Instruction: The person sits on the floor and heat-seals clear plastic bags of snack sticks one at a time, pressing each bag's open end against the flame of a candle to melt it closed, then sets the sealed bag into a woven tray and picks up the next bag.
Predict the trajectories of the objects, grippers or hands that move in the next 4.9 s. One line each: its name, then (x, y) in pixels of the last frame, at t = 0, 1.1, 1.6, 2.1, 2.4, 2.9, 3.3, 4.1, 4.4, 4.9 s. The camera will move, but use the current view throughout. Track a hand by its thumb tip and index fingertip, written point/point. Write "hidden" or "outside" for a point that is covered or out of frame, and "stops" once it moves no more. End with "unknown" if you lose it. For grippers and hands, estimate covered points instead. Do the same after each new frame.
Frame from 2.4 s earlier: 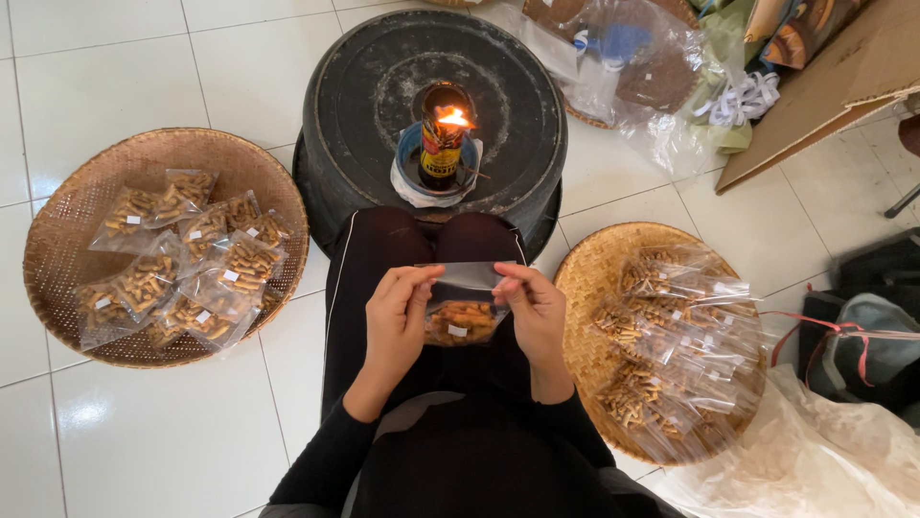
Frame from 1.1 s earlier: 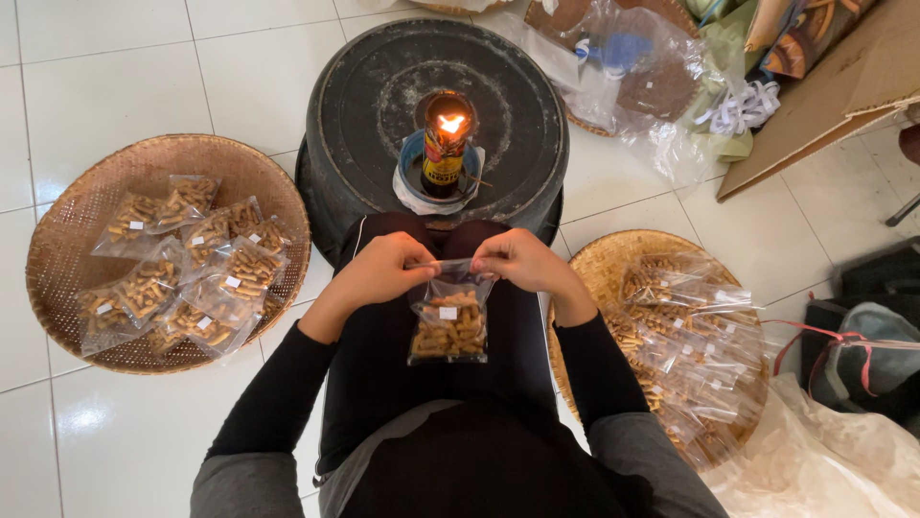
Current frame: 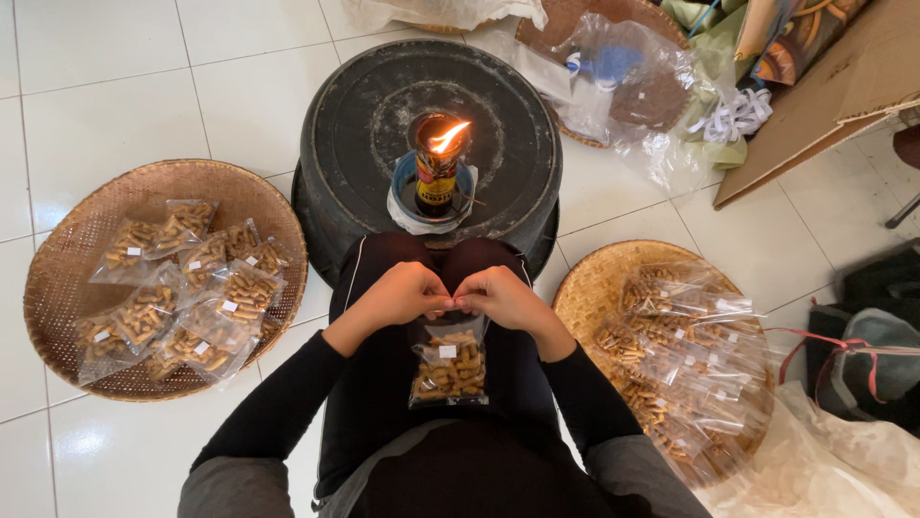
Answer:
clear bag of snack sticks: (448, 363) (456, 376) (456, 377) (458, 377) (458, 380) (462, 374) (464, 372) (462, 303) (447, 274) (427, 253)
left hand: (451, 306)/(444, 305) (439, 329)/(435, 328) (454, 331)/(452, 326) (453, 329)/(450, 323) (450, 330)/(448, 329) (444, 329)/(440, 328) (433, 332)/(435, 329) (455, 246)/(452, 242) (430, 213)/(427, 212) (405, 187)/(403, 185)
right hand: (458, 302)/(455, 303) (475, 330)/(479, 328) (462, 332)/(467, 326) (465, 329)/(469, 328) (460, 332)/(466, 333) (486, 329)/(497, 328) (488, 323)/(498, 326) (487, 226)/(478, 241) (460, 213)/(450, 212) (435, 179)/(432, 182)

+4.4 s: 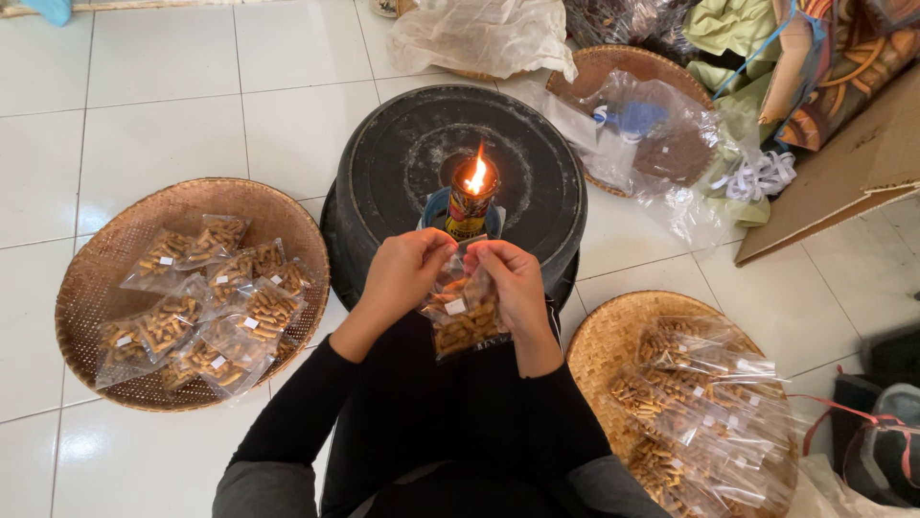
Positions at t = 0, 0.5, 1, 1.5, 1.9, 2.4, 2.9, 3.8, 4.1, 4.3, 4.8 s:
clear bag of snack sticks: (464, 309) (445, 287) (449, 285) (450, 281) (451, 277) stops
left hand: (453, 248)/(450, 246) (431, 220)/(429, 218) (444, 214)/(441, 216) (444, 209)/(440, 219) (446, 208)/(442, 216) (447, 207)/(443, 217) (435, 208)/(430, 217) (433, 204)/(429, 213) (437, 203)/(434, 213) (439, 204)/(436, 212) (428, 206)/(428, 216)
right hand: (482, 250)/(472, 248) (460, 215)/(456, 217) (472, 217)/(468, 221) (476, 214)/(476, 220) (479, 213)/(478, 218) (485, 213)/(483, 215) (481, 213)/(480, 215) (491, 212)/(489, 212) (496, 214)/(495, 213) (498, 214)/(496, 213) (489, 215)/(487, 214)

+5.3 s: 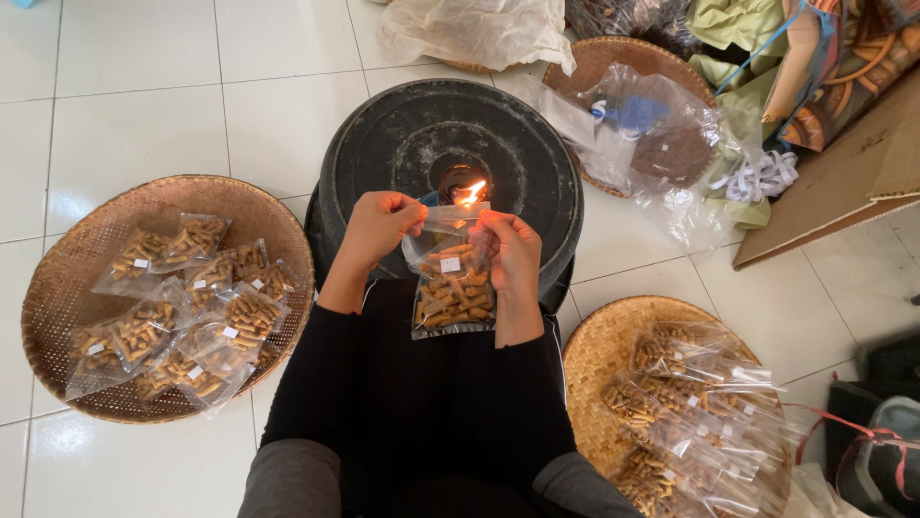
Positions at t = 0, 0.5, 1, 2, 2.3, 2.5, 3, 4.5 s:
clear bag of snack sticks: (453, 278) (463, 274) (470, 273) (486, 270) (491, 271) (496, 272) (504, 272) (490, 271)
left hand: (423, 207)/(423, 217) (424, 210)/(426, 218) (427, 209)/(431, 214) (440, 211)/(444, 216) (446, 214)/(450, 218) (451, 214)/(455, 217) (462, 215)/(465, 217) (439, 218)/(446, 221)
right hand: (491, 216)/(490, 216) (500, 213)/(499, 215) (507, 212)/(508, 216) (529, 213)/(529, 216) (535, 214)/(536, 218) (540, 215)/(541, 219) (552, 218)/(553, 221) (532, 211)/(533, 215)

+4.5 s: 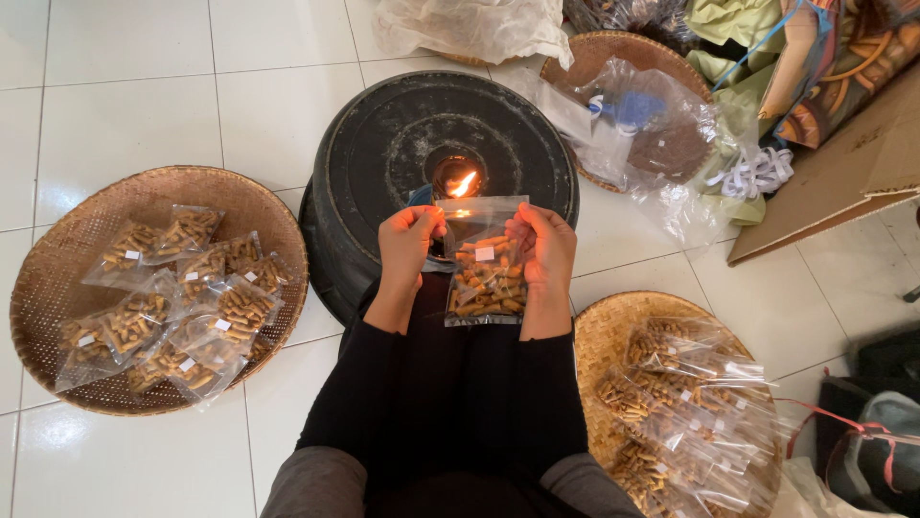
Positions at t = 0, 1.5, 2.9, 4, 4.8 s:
clear bag of snack sticks: (484, 265) (448, 263) (471, 259) (500, 259) (465, 257)
left hand: (434, 211)/(441, 214) (390, 211)/(395, 214) (419, 207)/(425, 215) (450, 207)/(459, 210) (409, 207)/(417, 213)
right hand: (528, 205)/(529, 209) (483, 198)/(480, 199) (514, 197)/(514, 201) (547, 205)/(548, 208) (503, 193)/(502, 198)

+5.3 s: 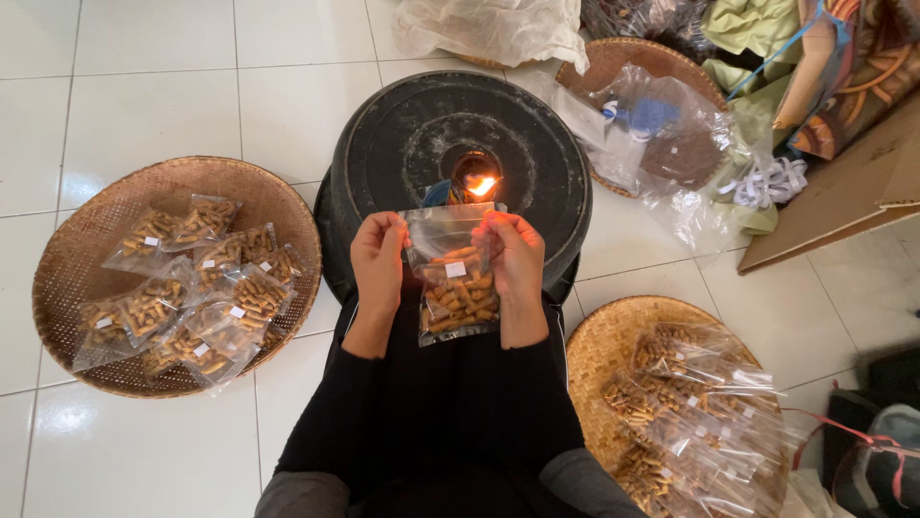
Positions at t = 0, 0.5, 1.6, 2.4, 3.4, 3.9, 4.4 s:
clear bag of snack sticks: (456, 276) (481, 313) (480, 361) (475, 373) (242, 352) (124, 342) (124, 342)
left hand: (400, 220)/(403, 222) (443, 282)/(441, 277) (447, 322)/(442, 305) (454, 310)/(476, 301) unknown
right hand: (496, 214)/(493, 215) (495, 315)/(521, 269) (540, 311)/(523, 304) (547, 314)/(498, 309) (676, 436)/(656, 416) (649, 413)/(662, 395) (677, 405)/(672, 414)

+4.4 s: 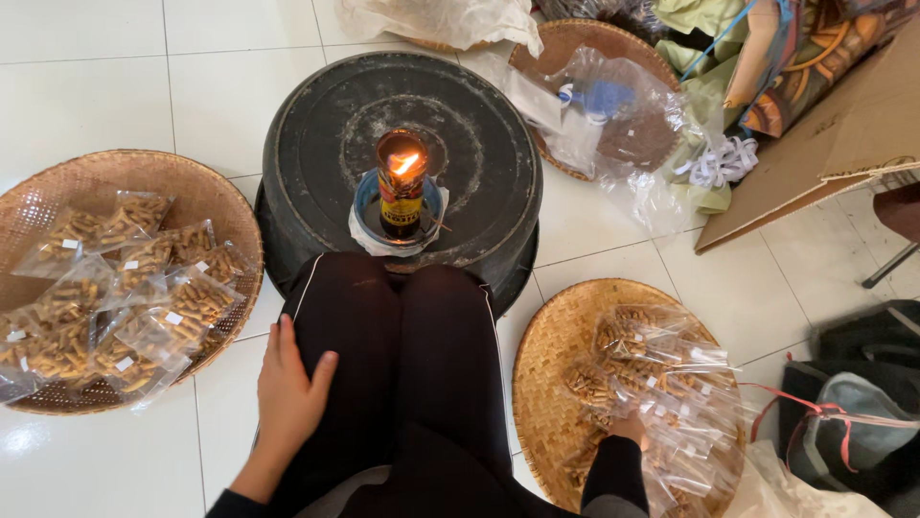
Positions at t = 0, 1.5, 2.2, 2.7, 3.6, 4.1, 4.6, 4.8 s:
clear bag of snack sticks: (611, 449) (415, 388) (430, 315) (444, 355) (430, 350) (425, 368) (409, 366) (405, 363)
left hand: (332, 351)/(282, 313) (397, 326)/(396, 327) (434, 347)/(417, 341) (413, 340)/(408, 291) (412, 332)/(419, 325) (415, 322)/(420, 317) (380, 327)/(397, 330) (388, 334)/(397, 311)
right hand: (641, 385)/(636, 394) (487, 326)/(475, 315) (526, 317)/(515, 278) (489, 320)/(434, 284) (484, 339)/(472, 315) (487, 334)/(498, 321) (478, 328)/(470, 319) (465, 333)/(466, 314)

